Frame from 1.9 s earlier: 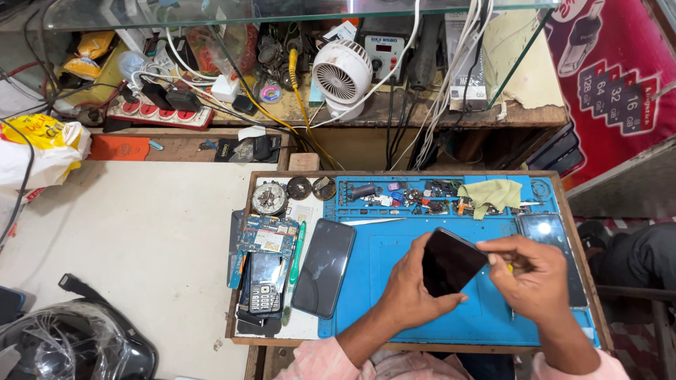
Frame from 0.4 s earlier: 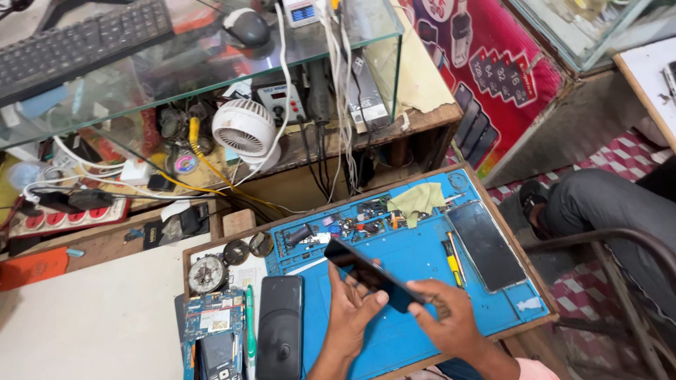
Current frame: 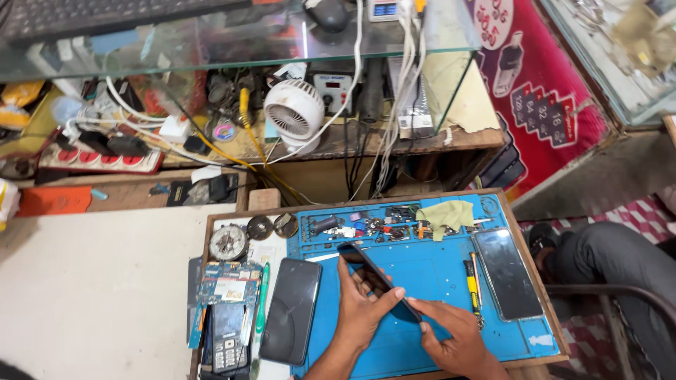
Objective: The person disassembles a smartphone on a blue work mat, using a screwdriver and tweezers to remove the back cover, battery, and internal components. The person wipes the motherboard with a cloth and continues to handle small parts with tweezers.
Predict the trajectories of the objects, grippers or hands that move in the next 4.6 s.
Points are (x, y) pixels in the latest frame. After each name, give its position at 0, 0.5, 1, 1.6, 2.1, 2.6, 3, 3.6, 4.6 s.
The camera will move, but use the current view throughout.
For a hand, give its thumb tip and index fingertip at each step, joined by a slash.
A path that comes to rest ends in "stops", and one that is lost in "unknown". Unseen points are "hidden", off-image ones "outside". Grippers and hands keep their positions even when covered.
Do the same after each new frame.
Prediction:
smartphone body with screen and battery: (378, 280) (377, 281) (379, 281) (380, 279) (382, 282) (382, 281) (386, 285) (389, 290) (419, 300)
left hand: (399, 292)/(353, 251) (399, 291)/(347, 255) (407, 297)/(350, 252) (411, 303)/(345, 253) (415, 313)/(342, 248) (417, 308)/(343, 250) (417, 312)/(350, 248) (424, 323)/(359, 251) (438, 332)/(383, 263)
right hand: (424, 324)/(414, 299) (426, 316)/(416, 297) (424, 317)/(412, 295) (419, 311)/(410, 287) (419, 307)/(413, 286) (412, 303)/(407, 284) (412, 301)/(408, 269) (412, 295)/(406, 267) (443, 305)/(433, 280)

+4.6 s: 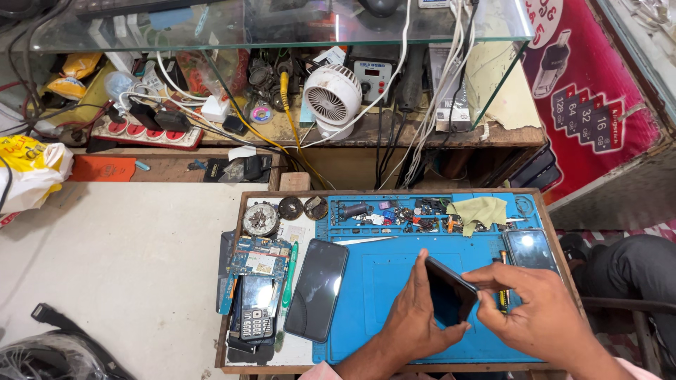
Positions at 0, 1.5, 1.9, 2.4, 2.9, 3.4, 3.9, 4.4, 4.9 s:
smartphone body with screen and battery: (451, 292) (402, 271) (401, 274) (395, 269) (398, 270) (403, 276) (390, 272) (391, 275) (398, 276)
black phone midframe: hidden (429, 259) (437, 254) (482, 257) (484, 262) (456, 267) (447, 250) (444, 247) (441, 236)
left hand: (466, 328)/(415, 252) (428, 291)/(407, 242) (413, 294)/(415, 249) (391, 267)/(399, 228) (395, 270)/(401, 229) (380, 262)/(417, 238) (365, 260)/(393, 231) (365, 262)/(392, 234) (364, 264)/(408, 240)
right hand: (478, 298)/(469, 273) (423, 280)/(423, 239) (457, 265)/(454, 234) (507, 257)/(494, 244) (509, 261)/(494, 248) (462, 257)/(449, 250) (454, 237)/(450, 225) (450, 235)/(447, 225) (446, 231)/(448, 217)

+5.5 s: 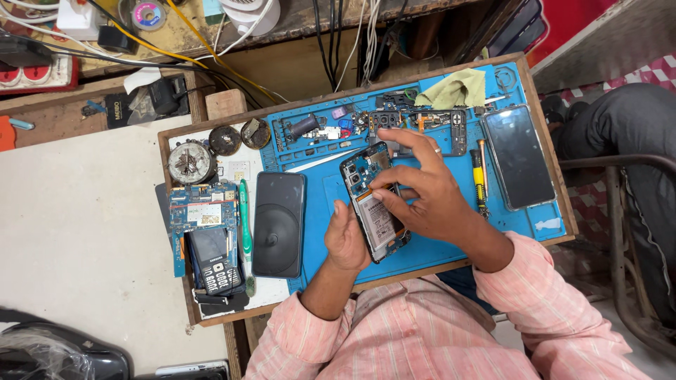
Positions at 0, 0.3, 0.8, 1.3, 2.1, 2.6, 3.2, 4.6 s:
small phone motherboard: (365, 169) (368, 169) (379, 172) (377, 174) (361, 166) (366, 169) stops
left hand: (333, 201)/(388, 184) (345, 203)/(394, 187) (370, 200)/(406, 178) (366, 197)/(404, 180) (328, 193)/(381, 164) (340, 197)/(389, 181) (350, 198)/(395, 178) (355, 190)/(393, 180)
right hand: (373, 197)/(376, 183) (379, 198)/(381, 185) (392, 194)/(393, 186) (391, 192)/(396, 184) (396, 186)/(398, 173) (391, 181)/(392, 171) (391, 184)/(397, 173) (399, 186)/(395, 174)

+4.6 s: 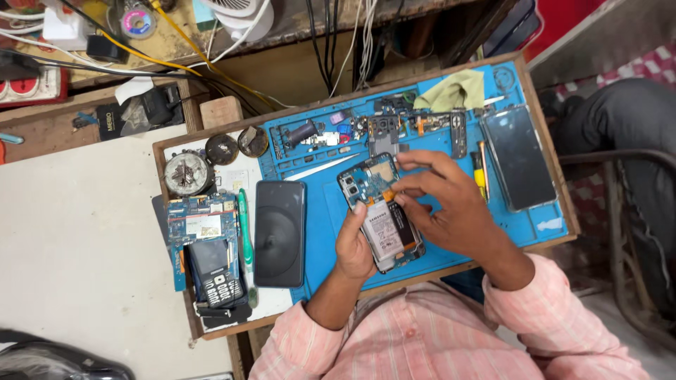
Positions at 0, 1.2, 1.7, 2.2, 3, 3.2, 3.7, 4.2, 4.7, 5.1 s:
smartphone body with screen and battery: (381, 212) (394, 220) (394, 223) (394, 222) (387, 221) (389, 223) (391, 226) (396, 226) (404, 206) (396, 211)
small phone motherboard: (370, 178) (388, 188) (383, 187) (385, 186) (376, 185) (380, 188) (384, 192) (391, 197) (410, 198) (424, 199)
left hand: (357, 201)/(396, 189) (386, 217)/(401, 202) (395, 222)/(399, 201) (399, 221)/(404, 201) (389, 222)/(395, 195) (393, 225)/(406, 198) (397, 226)/(410, 206) (404, 228)/(412, 205) (411, 243)/(375, 169) (406, 242)/(393, 169)
right hand: (402, 196)/(399, 184) (387, 203)/(389, 158) (385, 204)/(384, 159) (385, 203)/(385, 159) (400, 191)/(395, 152) (407, 186)/(407, 157) (396, 189)/(392, 165) (401, 185)/(397, 172) (440, 178)/(410, 158) (430, 202)/(410, 173)

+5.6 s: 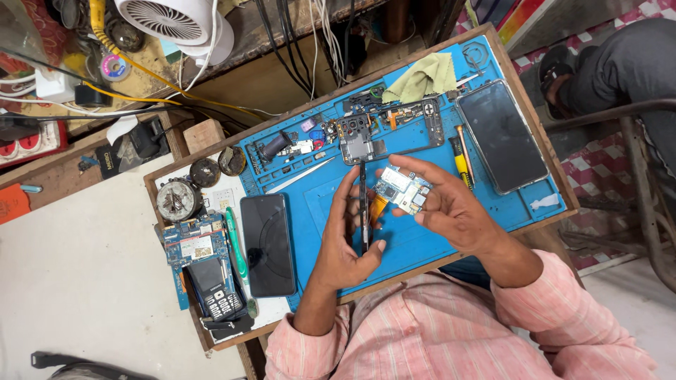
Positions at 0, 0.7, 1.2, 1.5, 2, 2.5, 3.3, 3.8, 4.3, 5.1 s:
smartphone body with screen and battery: (364, 209) (375, 223) (374, 223) (365, 220) (363, 220) (358, 221) (353, 220) (366, 227) (362, 224) (362, 222)
small phone motherboard: (402, 190) (408, 192) (407, 191) (405, 187) (404, 185) (400, 181) (396, 182) (368, 196) (352, 193) (355, 194)
left hand: (379, 242)/(353, 173) (398, 250)/(360, 182) (396, 251)/(358, 181) (383, 248)/(351, 180) (384, 247)/(348, 179) (381, 246)/(344, 180) (378, 242)/(355, 189) (356, 228)/(376, 195) (321, 205)/(371, 197) (334, 212)/(371, 199)
right hand: (414, 214)/(395, 159) (431, 216)/(401, 161) (429, 213)/(399, 157) (432, 214)/(405, 154) (422, 213)/(401, 149) (414, 205)/(399, 150) (410, 212)/(398, 156) (384, 197)/(377, 179) (380, 203)/(380, 193) (375, 207)/(378, 197)

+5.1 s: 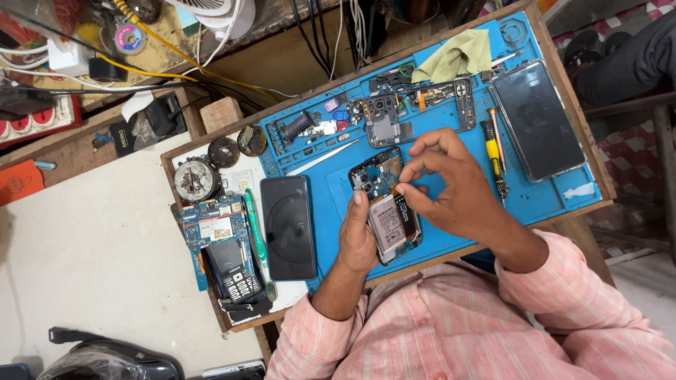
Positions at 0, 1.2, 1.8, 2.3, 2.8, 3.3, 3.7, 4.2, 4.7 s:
smartphone body with screen and battery: (384, 205) (374, 205) (374, 207) (377, 211) (373, 206) (340, 181) stops
small phone motherboard: (377, 175) (424, 165) (410, 173) (418, 183) (425, 162) (421, 179) (415, 185) stops
left hand: (356, 193)/(394, 181) (390, 206)/(388, 176) (395, 220)/(392, 180) (395, 225)/(394, 184) (388, 211)/(391, 178) (346, 169)/(308, 136) (353, 189)/(308, 154) (413, 209)/(410, 173) (419, 210)/(411, 174)
right hand: (402, 190)/(406, 179) (422, 184)/(423, 141) (427, 175)/(407, 154) (432, 176)/(409, 165) (444, 160)/(427, 142) (432, 202)/(419, 159) (436, 207)/(420, 164) (524, 171)/(584, 119) (519, 176)/(572, 112)

